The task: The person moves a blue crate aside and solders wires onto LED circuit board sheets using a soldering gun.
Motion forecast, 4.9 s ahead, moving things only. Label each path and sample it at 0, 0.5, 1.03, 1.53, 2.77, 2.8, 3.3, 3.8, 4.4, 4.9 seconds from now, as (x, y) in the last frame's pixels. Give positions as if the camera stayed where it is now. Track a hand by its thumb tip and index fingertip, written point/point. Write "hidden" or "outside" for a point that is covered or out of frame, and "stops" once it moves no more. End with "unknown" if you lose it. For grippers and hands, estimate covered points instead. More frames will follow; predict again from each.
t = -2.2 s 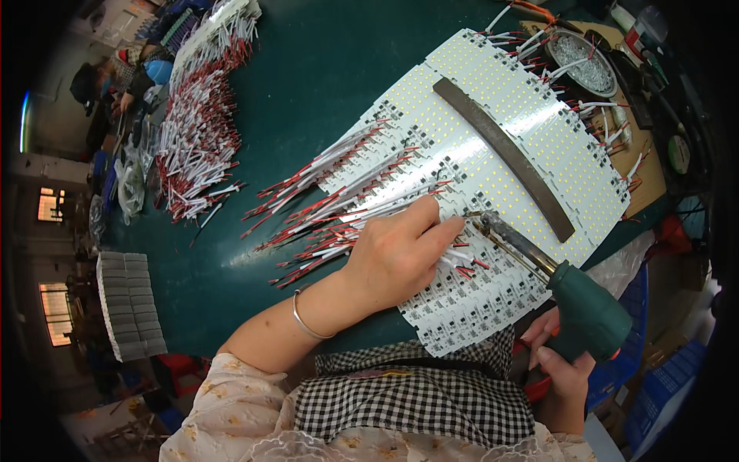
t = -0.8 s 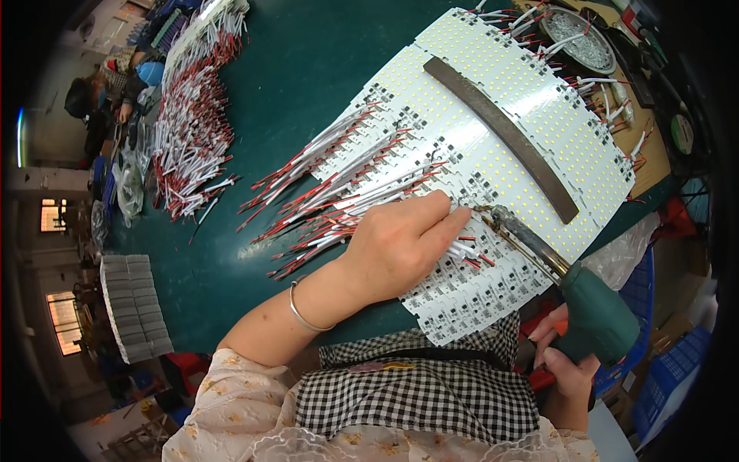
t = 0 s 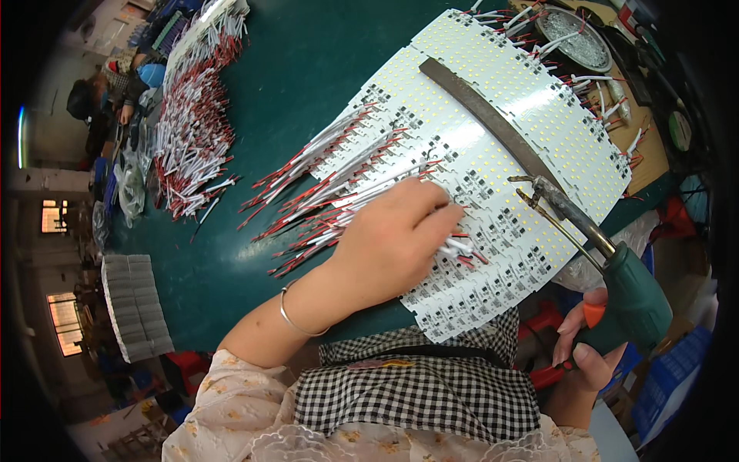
green soldering gun: (624, 281) (624, 277) (616, 278) (610, 276) (620, 263) (620, 263) (610, 287) (589, 296) (623, 289) (587, 326)
small bunch of red and white wires: (455, 246) (442, 226) (443, 227) (439, 232) (439, 223) (439, 223) (444, 233) (451, 243) (451, 239) (380, 316)
left hand: (435, 228)/(458, 209) (438, 209)/(457, 190) (437, 210)/(453, 188) (414, 215)/(457, 191) (413, 215)/(463, 190) (412, 215)/(462, 190) (425, 215)/(468, 198) (437, 223)/(468, 199) (441, 224)/(469, 199) (369, 302)/(392, 283)
right hand: (581, 346)/(591, 288) (581, 343)/(592, 286) (575, 341)/(587, 285) (570, 340)/(580, 285) (572, 335)/(578, 281) (574, 338)/(578, 282) (570, 347)/(583, 299) (548, 348)/(559, 305) (575, 356)/(590, 296) (546, 380)/(565, 324)

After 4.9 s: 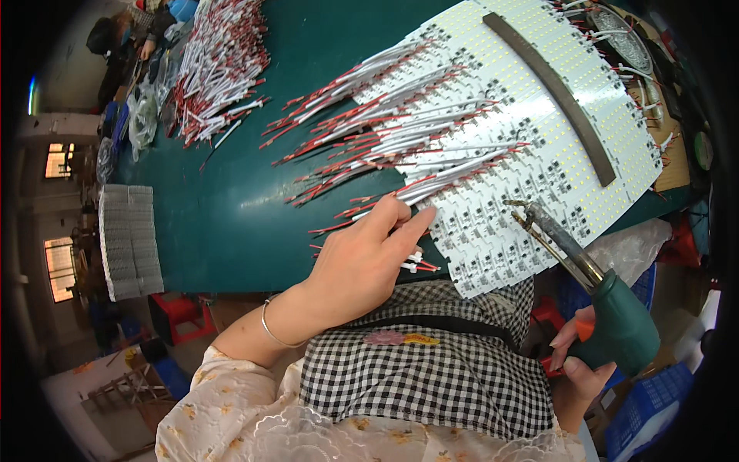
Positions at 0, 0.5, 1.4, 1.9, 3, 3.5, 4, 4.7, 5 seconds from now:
green soldering gun: (614, 305) (588, 309) (570, 308) (592, 302) (565, 325) (615, 300) (615, 303) (591, 309) (579, 307)
small bunch of red and white wires: (410, 260) (414, 269) (415, 280) (416, 281) (423, 286) (423, 286) (419, 269) stops
left hand: (399, 243)/(430, 222) (395, 249)/(429, 235) (398, 258)/(431, 236) (400, 261)/(427, 238) (410, 264)/(430, 246) (401, 270)/(435, 248) (407, 248)/(442, 213) (414, 248)/(439, 232) (416, 248)/(438, 232)
right hand: (572, 355)/(590, 302) (545, 373)/(558, 312) (533, 362)/(544, 310) (547, 360)/(558, 309) (528, 371)/(545, 326) (570, 365)/(581, 306) (569, 368)/(583, 308) (548, 370)/(561, 317) (539, 364)/(549, 317)

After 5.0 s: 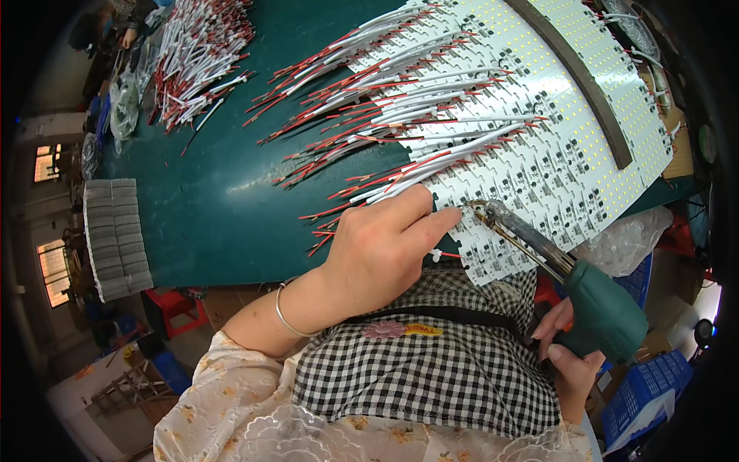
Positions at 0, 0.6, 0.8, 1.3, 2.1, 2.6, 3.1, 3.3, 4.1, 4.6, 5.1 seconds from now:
green soldering gun: (592, 295) (613, 290) (613, 302) (596, 312) (602, 309) (630, 298) (625, 300) (623, 298) (603, 300) (589, 303) (615, 303)
small bunch of red and white wires: (431, 253) (436, 253) (436, 246) (439, 259) (438, 258) (428, 265) (333, 228) (326, 229) (347, 220) stops
left hand: (421, 231)/(446, 213) (420, 234)/(447, 215) (423, 233)/(447, 214) (428, 237)/(459, 225) (423, 236)/(455, 224) (423, 241)/(458, 212) (433, 218)/(467, 186) (430, 217)/(463, 204) (437, 218)/(462, 208) (442, 215)/(464, 207) (447, 216)/(468, 208)
right hand: (551, 354)/(562, 305) (567, 354)/(580, 298) (569, 365)/(580, 306) (553, 367)/(565, 313) (559, 360)/(578, 306) (580, 362)/(594, 298) (578, 364)/(591, 303) (577, 362)/(588, 304) (557, 359)/(572, 306) (547, 349)/(565, 293) (568, 363)/(581, 306)

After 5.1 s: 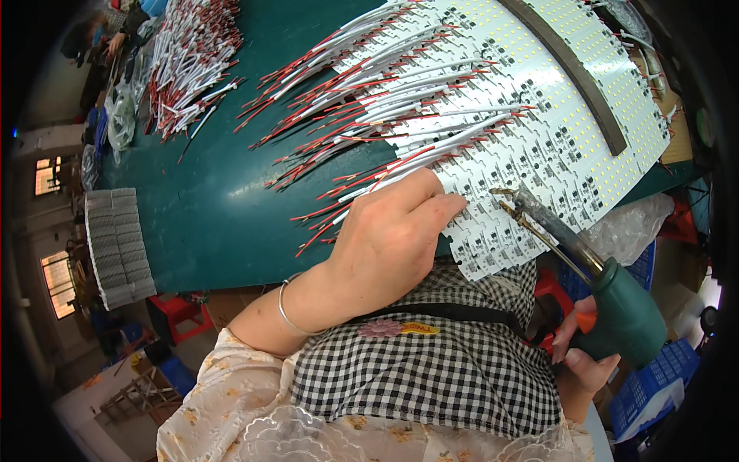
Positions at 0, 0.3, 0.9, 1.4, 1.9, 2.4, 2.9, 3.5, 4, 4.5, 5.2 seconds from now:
green soldering gun: (615, 295) (610, 307) (592, 307) (636, 289) (652, 268) (647, 262) (647, 246) stops
small bunch of red and white wires: (337, 219) (338, 218) (341, 218) (344, 213) (399, 233) stops
handful of red and white wires: hidden hidden hidden hidden hidden (233, 79) (158, 106) (192, 117) (161, 98) (192, 109) (221, 96)
left hand: (437, 212)/(457, 203) (435, 216)/(464, 209) (434, 224)/(461, 213) (434, 230)/(463, 217) (212, 120)/(206, 99) (233, 78)/(224, 77) (174, 104)/(167, 94) (200, 119)/(193, 112) (167, 100)/(165, 93) (201, 113)/(198, 104) (223, 100)/(222, 93)
right hand: (568, 358)/(581, 299) (565, 366)/(578, 310) (551, 352)/(567, 300) (590, 355)/(603, 290) (605, 338)/(621, 270) (600, 333)/(615, 263) (604, 325)/(616, 255) stops

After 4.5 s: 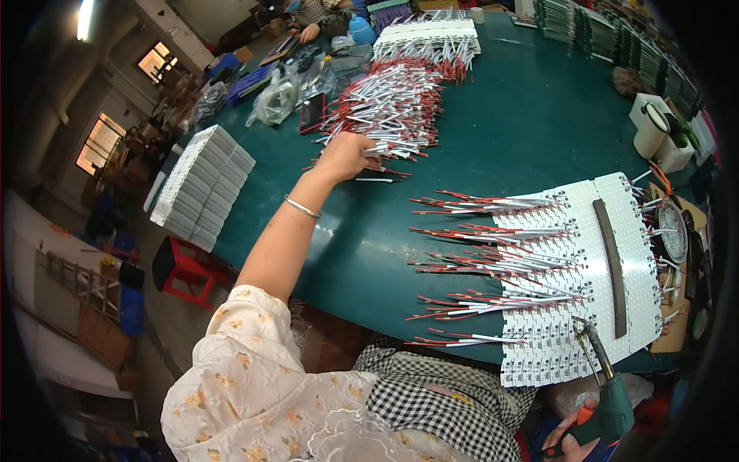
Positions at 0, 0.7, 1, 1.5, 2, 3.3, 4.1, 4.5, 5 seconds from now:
green soldering gun: (612, 393) (612, 394) (611, 393) (613, 390) (617, 397) (607, 393) (608, 402) (596, 388) (592, 381)
handful of red and white wires: (367, 156) (395, 166) (407, 168) (323, 83) (300, 167) (336, 170) (495, 281) (499, 394) (500, 415)
left hand: (372, 165)/(374, 157) (394, 170)/(397, 164) (400, 180)/(401, 172) (346, 80)/(348, 73) (325, 178)/(319, 164) (345, 158)/(336, 147) (512, 285)/(540, 272) (509, 388)/(537, 378) (508, 401)/(536, 398)
right hand: (567, 438)/(591, 398) (569, 437)/(591, 399) (568, 434)/(591, 396) (568, 431)/(590, 393) (572, 437)/(596, 396) (565, 434)/(586, 394) (567, 437)/(588, 397) (541, 415)/(577, 377) (538, 408)/(569, 373)

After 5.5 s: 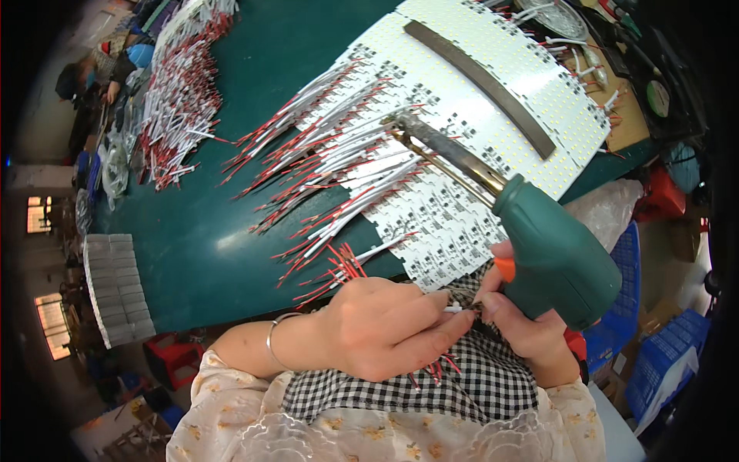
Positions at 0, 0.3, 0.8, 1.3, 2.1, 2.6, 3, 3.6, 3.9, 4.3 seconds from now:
green soldering gun: (540, 231) (603, 216) (577, 284) (557, 280) (584, 285) (568, 301) (562, 300) (600, 281) (605, 274) (603, 272)
handful of red and white wires: (427, 360) (411, 312) (399, 263) (402, 260) (406, 266) (407, 270) (408, 269) (411, 267) (397, 260) (407, 239)
left hand: (435, 329)/(465, 315) (408, 292)/(433, 267) (386, 248)/(412, 225) (387, 249)/(412, 225) (387, 248)/(415, 224) (398, 255)/(418, 235) (399, 254)/(418, 234) (398, 255)/(422, 231) (389, 243)/(414, 220) (406, 233)/(409, 219)
right hand: (484, 298)/(497, 247) (531, 281)/(550, 229) (539, 337)/(549, 289) (525, 337)/(530, 292) (546, 348)/(554, 292) (532, 355)/(540, 305) (526, 347)/(540, 305) (563, 348)/(564, 292) (570, 343)/(572, 284) (565, 340)/(571, 281)

